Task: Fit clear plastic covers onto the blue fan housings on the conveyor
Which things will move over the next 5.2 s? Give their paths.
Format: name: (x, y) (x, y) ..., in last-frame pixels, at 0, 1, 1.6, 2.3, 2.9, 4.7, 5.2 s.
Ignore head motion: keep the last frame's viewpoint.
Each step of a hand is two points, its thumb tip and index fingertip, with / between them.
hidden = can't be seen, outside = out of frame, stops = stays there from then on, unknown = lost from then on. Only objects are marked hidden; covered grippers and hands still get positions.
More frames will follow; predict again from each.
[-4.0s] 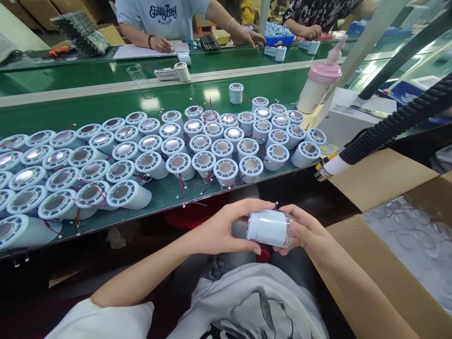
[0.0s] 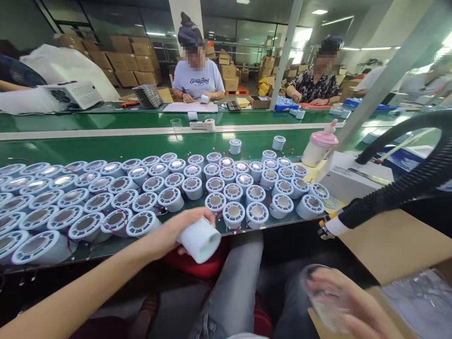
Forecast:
light blue fan housing: (200, 238) (277, 277) (279, 287) (277, 289) (277, 291) hidden (252, 148)
clear plastic cover: (323, 294) (288, 289) (294, 295) (293, 295) (293, 298) hidden (252, 151)
left hand: (207, 212)/(211, 226) (279, 307)/(287, 259) (277, 327)/(286, 262) (272, 329)/(288, 266) (269, 329)/(287, 271) unknown
right hand: (340, 303)/(319, 276) (293, 288)/(291, 283) (298, 312)/(292, 276) (300, 279)/(289, 275) (293, 262)/(281, 297) (424, 269)/(434, 268) unknown

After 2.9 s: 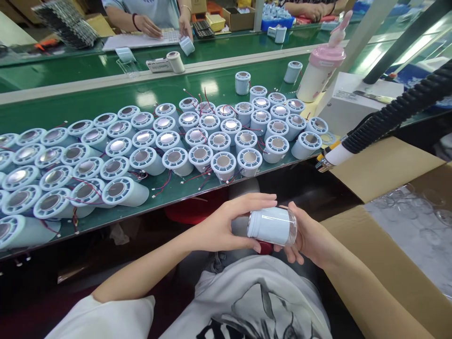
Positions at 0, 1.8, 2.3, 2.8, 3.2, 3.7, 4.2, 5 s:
light blue fan housing: (269, 226) hidden (228, 78) stops
clear plastic cover: (285, 228) hidden (229, 82) stops
light blue fan housing: (177, 162) (177, 162) (177, 162) (144, 160) (231, 227) (254, 214) (259, 217) (304, 174)
clear plastic cover: hidden hidden hidden (361, 214) (266, 210) (270, 222) (273, 221) (309, 182)
right hand: (284, 199)/(272, 230) (391, 184)/(398, 182) unknown

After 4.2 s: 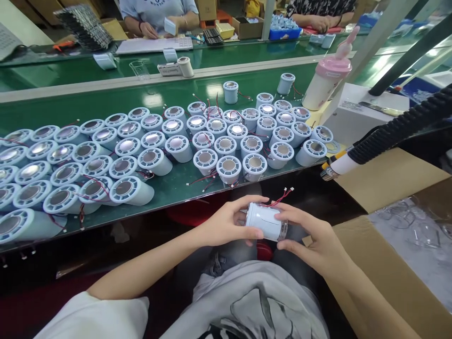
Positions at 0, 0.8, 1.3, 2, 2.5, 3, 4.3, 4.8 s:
light blue fan housing: (263, 222) (304, 182) (284, 217) (281, 230) (280, 232) (280, 227) hidden (216, 85)
clear plastic cover: (277, 227) (314, 190) (304, 222) (299, 233) (298, 236) (297, 231) hidden (216, 90)
left hand: (266, 240)/(270, 201) (321, 178)/(317, 170) (282, 240)/(297, 199) (272, 257)/(296, 210) (271, 262)/(293, 213) (279, 253)/(288, 206) unknown
right hand: (279, 243)/(275, 219) (312, 195)/(318, 186) (301, 239)/(303, 215) (307, 226)/(295, 217) (300, 209)/(288, 233) (303, 224)/(281, 222) (376, 219)/(376, 220) unknown

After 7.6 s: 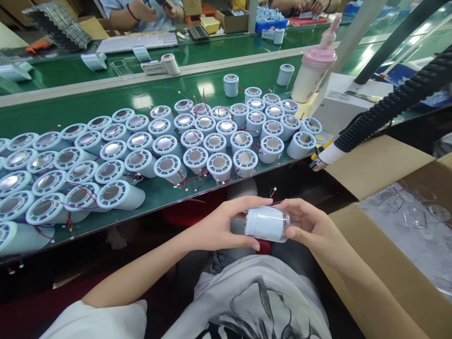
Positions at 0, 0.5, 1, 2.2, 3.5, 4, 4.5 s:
light blue fan housing: (265, 223) (264, 225) (263, 227) (260, 222) hidden (182, 73) (182, 73)
clear plastic cover: (280, 226) (279, 227) (278, 229) (275, 225) hidden (185, 79) (185, 79)
light blue fan housing: (170, 169) (170, 169) (170, 169) (170, 169) (170, 169) (147, 175) (166, 204)
left hand: (264, 253)/(272, 202) (261, 254)/(272, 205) (256, 257)/(274, 211) (260, 243)/(263, 202) unknown
right hand: (281, 230)/(275, 211) (281, 210)/(275, 213) (278, 201)/(271, 223) (280, 235)/(275, 216) unknown

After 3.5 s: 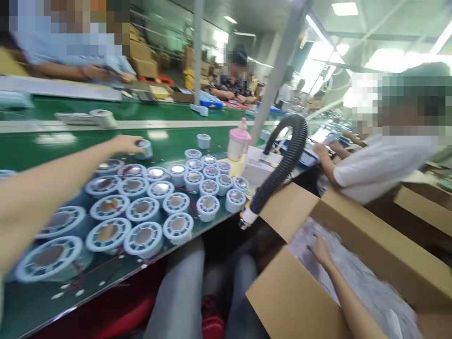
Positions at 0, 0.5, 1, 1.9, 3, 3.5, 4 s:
light blue fan housing: (109, 236) (94, 263) (118, 302) (201, 294) (209, 308) (209, 318) (207, 322)
clear plastic cover: hidden hidden (219, 324) (218, 318) (207, 331) outside outside

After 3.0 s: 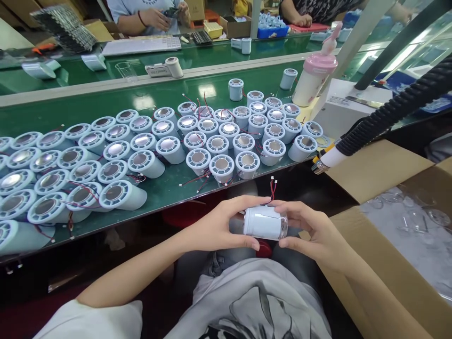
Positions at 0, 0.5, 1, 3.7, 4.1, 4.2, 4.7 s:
light blue fan housing: (263, 222) (265, 227) (265, 228) (215, 78) stops
clear plastic cover: (278, 225) (278, 230) (279, 231) (216, 84) stops
light blue fan housing: hidden hidden hidden (164, 174) (150, 170) (135, 166) (253, 210)
clear plastic cover: hidden hidden hidden hidden (349, 221) (323, 228) (277, 195)
left hand: (263, 253)/(271, 200) (259, 259)/(273, 206) (259, 260)/(274, 208) (166, 192)/(185, 163) (145, 175)/(156, 162) (140, 155)/(153, 155) (264, 210)/(268, 208)
right hand: (278, 242)/(275, 213) (281, 235)/(276, 214) (283, 213)/(274, 222) unknown

